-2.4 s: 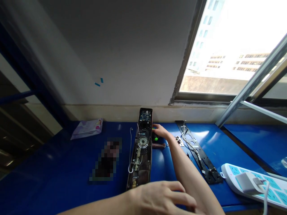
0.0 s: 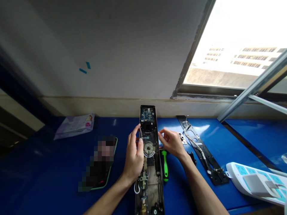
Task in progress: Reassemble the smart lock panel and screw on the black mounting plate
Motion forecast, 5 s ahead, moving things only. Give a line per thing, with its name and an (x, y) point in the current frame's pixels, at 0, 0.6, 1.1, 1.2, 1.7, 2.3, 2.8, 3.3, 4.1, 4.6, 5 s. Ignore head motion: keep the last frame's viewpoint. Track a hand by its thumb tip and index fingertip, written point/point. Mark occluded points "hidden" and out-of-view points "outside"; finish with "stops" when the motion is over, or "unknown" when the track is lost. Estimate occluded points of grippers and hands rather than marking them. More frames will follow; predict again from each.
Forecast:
green and black screwdriver: (165, 160) (165, 160) (165, 160) (165, 160) (165, 160) (165, 160) (165, 160) (165, 160) (166, 158) (173, 137) (189, 120)
open smart lock panel: (149, 156) (146, 155) (146, 155) (146, 156) (146, 156) (146, 156) (146, 156) (146, 156) (146, 156) (146, 156) (150, 167)
left hand: (140, 137)/(139, 126) (138, 135)/(136, 123) (139, 136)/(138, 125) (138, 136)/(139, 130) (142, 140)/(138, 154) (143, 141)/(138, 155) (142, 140)/(138, 153) (142, 140)/(138, 153) (139, 133)/(138, 126) (141, 120)/(140, 117) (143, 127)/(142, 123)
right hand: (155, 135)/(159, 137) (155, 144)/(157, 143) (158, 140)/(161, 142) (160, 137)/(165, 143) (160, 136)/(162, 137) (160, 135)/(162, 136) (159, 137)/(166, 143) (159, 137)/(166, 144) (159, 155)/(165, 154) (171, 141)/(171, 139) (183, 126)/(182, 122)

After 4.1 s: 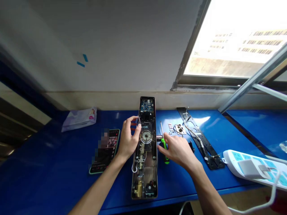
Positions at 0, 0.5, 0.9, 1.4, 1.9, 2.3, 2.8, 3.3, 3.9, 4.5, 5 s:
green and black screwdriver: (165, 146) (170, 128) (184, 111) (200, 99) (183, 106) (179, 108) (178, 108) (179, 107) (182, 105) (188, 102) (190, 99)
open smart lock panel: (146, 145) (146, 145) (150, 154) (158, 157) (160, 156) (162, 152) (162, 154) (162, 155) stops
left hand: (139, 124)/(138, 118) (141, 112)/(140, 110) (143, 119)/(142, 115) (147, 123)/(146, 117) (147, 125)/(146, 120) (155, 112)/(153, 102) (157, 112)/(155, 103) (156, 113)/(155, 105) (153, 117)/(154, 111) (154, 122)/(158, 117) (155, 123)/(159, 119)
right hand: (159, 144)/(165, 143) (170, 131)/(170, 129) (180, 116)/(180, 112) (189, 102)/(194, 97) (176, 111)/(179, 109) (173, 112)/(175, 110) (172, 113)/(174, 110) (173, 111)/(175, 110) (176, 109)/(179, 108) (182, 104)/(185, 103) (184, 101)/(186, 99)

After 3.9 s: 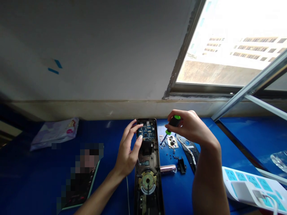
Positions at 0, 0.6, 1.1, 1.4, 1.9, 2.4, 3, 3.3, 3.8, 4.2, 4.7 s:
green and black screwdriver: (172, 125) (178, 124) (180, 122) (191, 120) (177, 119) (176, 119) (176, 119) (176, 118) (168, 112) (156, 108) (160, 99)
small black screw: hidden hidden (163, 146) (156, 147) (149, 141) (146, 143) (145, 142) (145, 143) (144, 140) (140, 137) (135, 121)
left hand: (140, 136)/(142, 127) (141, 142)/(145, 136) (142, 143)/(147, 138) (149, 149)/(150, 140) (149, 144)/(149, 142) (149, 145)/(146, 144) (147, 144)/(146, 141) (147, 145)/(147, 142) (144, 142)/(145, 137) (141, 140)/(141, 135) (135, 137)/(133, 124)
right hand: (166, 127)/(170, 126) (173, 122)/(176, 121) (174, 119)/(177, 117) (187, 109)/(193, 106) (174, 109)/(181, 107) (173, 109)/(181, 108) (172, 110)/(181, 108) (170, 106)/(180, 108) (164, 117)/(172, 92) (149, 116)/(164, 87) (156, 108)/(172, 75)

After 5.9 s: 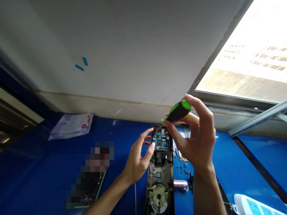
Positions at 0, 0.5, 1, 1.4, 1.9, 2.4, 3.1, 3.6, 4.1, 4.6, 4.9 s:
green and black screwdriver: (174, 115) (180, 117) (186, 120) (187, 119) (186, 116) (170, 117) (173, 115) (175, 115) (172, 116) (172, 119) (174, 116)
open smart lock panel: (159, 199) (159, 201) (163, 203) (163, 203) (163, 203) (160, 201) (161, 208) (163, 204) (162, 199) stops
small black screw: hidden hidden (154, 142) (154, 143) (160, 135) hidden hidden hidden hidden hidden hidden
left hand: (152, 144)/(152, 131) (153, 144)/(152, 131) (153, 143)/(155, 141) (154, 143)/(154, 142) (153, 142)/(150, 130) stops
right hand: (169, 124)/(186, 97) (174, 126)/(199, 96) (178, 127)/(210, 94) (178, 124)/(207, 95) (177, 121)/(207, 93) (164, 123)/(183, 97) (169, 118)/(184, 98) (175, 113)/(178, 98) (181, 115)/(174, 96) (179, 117)/(178, 99) (186, 115)/(182, 93)

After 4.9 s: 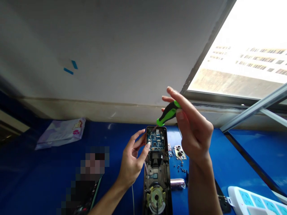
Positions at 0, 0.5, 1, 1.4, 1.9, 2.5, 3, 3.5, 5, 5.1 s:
green and black screwdriver: (165, 116) (162, 118) (162, 125) (155, 130) (166, 126) (201, 143) (194, 142) (197, 138) (189, 126) (188, 126)
small black screw: hidden hidden hidden hidden hidden hidden hidden (186, 162) (156, 158) (156, 158)
left hand: (150, 143)/(144, 132) (150, 143)/(145, 132) (150, 143)/(144, 132) (150, 144)/(145, 131) (150, 144)/(143, 128) (168, 160)/(176, 153) (175, 164)/(178, 158) (173, 164)/(178, 158) (155, 157)/(154, 156) (155, 157)/(154, 156)
right hand: (177, 114)/(171, 93) (168, 119)/(167, 98) (159, 123)/(161, 109) (157, 133)/(149, 118) (161, 131)/(163, 116) (195, 144)/(199, 134) (187, 144)/(193, 135) (189, 137)/(197, 129) (188, 119)/(199, 107) (187, 118)/(199, 107)

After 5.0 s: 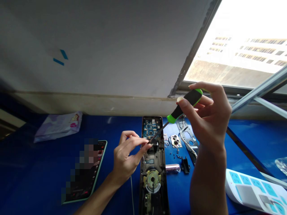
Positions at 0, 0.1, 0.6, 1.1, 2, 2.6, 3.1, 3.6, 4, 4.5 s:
green and black screwdriver: (179, 110) (179, 110) (177, 109) (174, 113) (181, 118) (178, 118) (174, 119) (172, 116) (171, 116) (174, 116)
left hand: (149, 143)/(148, 143) (150, 144)/(148, 143) (149, 144)/(149, 141) (152, 146)/(151, 136) (151, 142)/(151, 131) stops
right hand: (178, 103)/(189, 90) (177, 103)/(188, 91) (173, 104)/(186, 91) (170, 118)/(181, 91) (176, 124)/(187, 102) (173, 123)/(178, 105) (178, 119)/(172, 104) (178, 114)/(175, 100) (176, 114)/(175, 99) (172, 114)/(176, 100)

